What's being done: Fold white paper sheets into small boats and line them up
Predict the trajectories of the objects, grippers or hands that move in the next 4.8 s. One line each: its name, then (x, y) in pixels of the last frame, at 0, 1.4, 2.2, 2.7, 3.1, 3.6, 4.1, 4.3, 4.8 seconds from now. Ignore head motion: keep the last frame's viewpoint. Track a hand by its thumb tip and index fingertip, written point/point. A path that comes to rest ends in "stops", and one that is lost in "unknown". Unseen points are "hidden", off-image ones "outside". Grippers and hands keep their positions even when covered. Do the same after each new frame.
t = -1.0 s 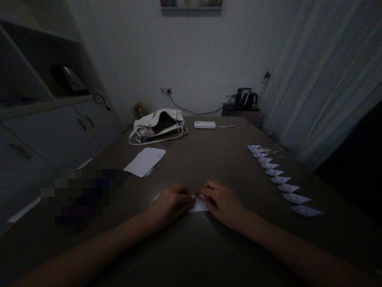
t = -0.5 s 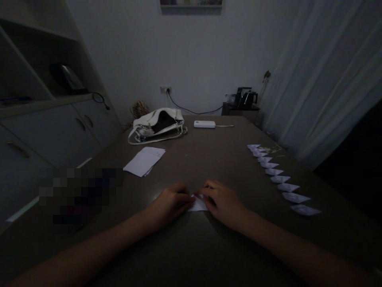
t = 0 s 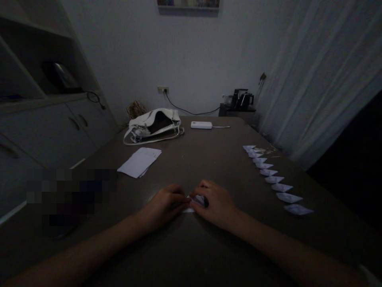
left hand: (188, 205)/(192, 204) (179, 206)/(176, 204) (175, 215)/(182, 212) (178, 215)/(183, 210) (178, 213)/(183, 209) (178, 215)/(184, 208) (177, 217)/(184, 206) (176, 218)/(185, 200) (184, 221)/(190, 208)
right hand: (191, 203)/(193, 199) (193, 203)/(192, 196) (190, 197)/(193, 196) (186, 196)/(189, 194) (190, 194)/(189, 194) (190, 191)/(191, 191) (195, 188)/(191, 188) stops

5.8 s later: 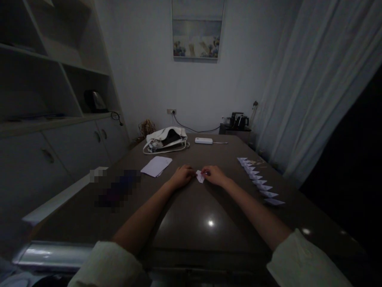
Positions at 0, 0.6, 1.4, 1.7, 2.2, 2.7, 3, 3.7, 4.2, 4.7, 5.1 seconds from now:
folded white paper: (200, 176) (201, 176) (198, 180) (199, 184) (199, 185) (200, 187) (202, 188) (202, 186) (203, 182) (202, 178) (201, 179)
left hand: (192, 175)/(197, 175) (191, 176)/(197, 175) (195, 177)/(194, 176) (198, 180)/(197, 178) (198, 181)/(197, 179) (198, 185)/(196, 182) (199, 186)/(197, 181) (200, 183)/(197, 181) (200, 178)/(197, 181) (199, 176)/(196, 177) (198, 173)/(198, 174)
right hand: (203, 174)/(201, 174) (199, 180)/(200, 171) (202, 176)/(203, 174) (201, 179)/(203, 177) (200, 183)/(203, 181) (201, 183)/(200, 181) (201, 183)/(201, 182) (201, 180)/(199, 180) (204, 175)/(204, 175) (204, 172)/(203, 173) (201, 174)/(201, 175)

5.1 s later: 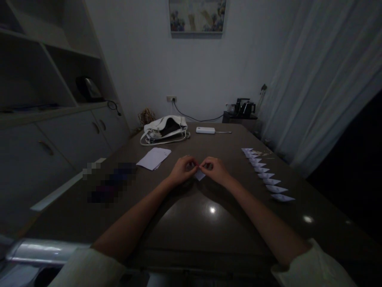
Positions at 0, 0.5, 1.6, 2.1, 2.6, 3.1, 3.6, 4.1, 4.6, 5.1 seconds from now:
left hand: (198, 167)/(198, 167) (196, 166)/(195, 166) (195, 167)/(196, 167) (196, 167)/(196, 167) (187, 160)/(188, 160) (192, 165)/(192, 164) (195, 165)/(194, 166) (201, 165)/(199, 169) (199, 175)/(197, 175) (200, 178)/(200, 177)
right hand: (201, 167)/(201, 168) (200, 166)/(201, 167) (201, 167)/(201, 169) (201, 168)/(201, 170) (207, 162)/(208, 165) (203, 166)/(204, 168) (204, 164)/(204, 166) (201, 161)/(204, 161) (204, 174)/(205, 171) (204, 176)/(201, 175)

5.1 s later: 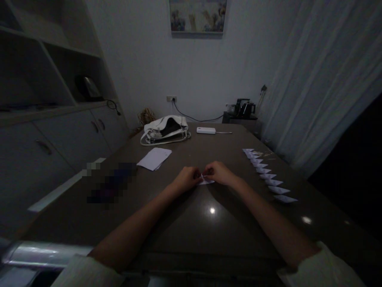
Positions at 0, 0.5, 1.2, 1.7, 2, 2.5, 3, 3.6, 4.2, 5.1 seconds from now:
left hand: (201, 179)/(200, 178) (201, 180)/(202, 176) (201, 180)/(202, 178) (202, 179)/(205, 177) (201, 181)/(203, 182) (202, 185)/(205, 183) stops
right hand: (205, 177)/(202, 176) (205, 177)/(204, 176) (207, 179)/(205, 180) (207, 180)/(206, 180) (207, 180)/(206, 181) (208, 178)/(206, 179) (205, 174)/(205, 175) (206, 172)/(206, 174) (211, 176)/(210, 177) (207, 174)/(206, 177)

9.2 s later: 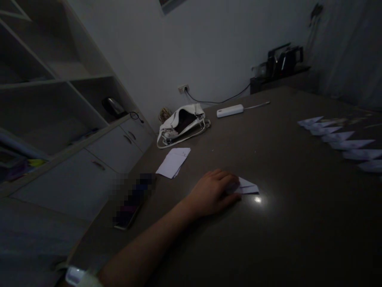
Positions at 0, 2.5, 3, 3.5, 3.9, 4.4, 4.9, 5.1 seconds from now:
left hand: (240, 197)/(241, 185) (235, 189)/(243, 188) (235, 189)/(243, 187) (233, 187)/(242, 186) (234, 185)/(242, 186) stops

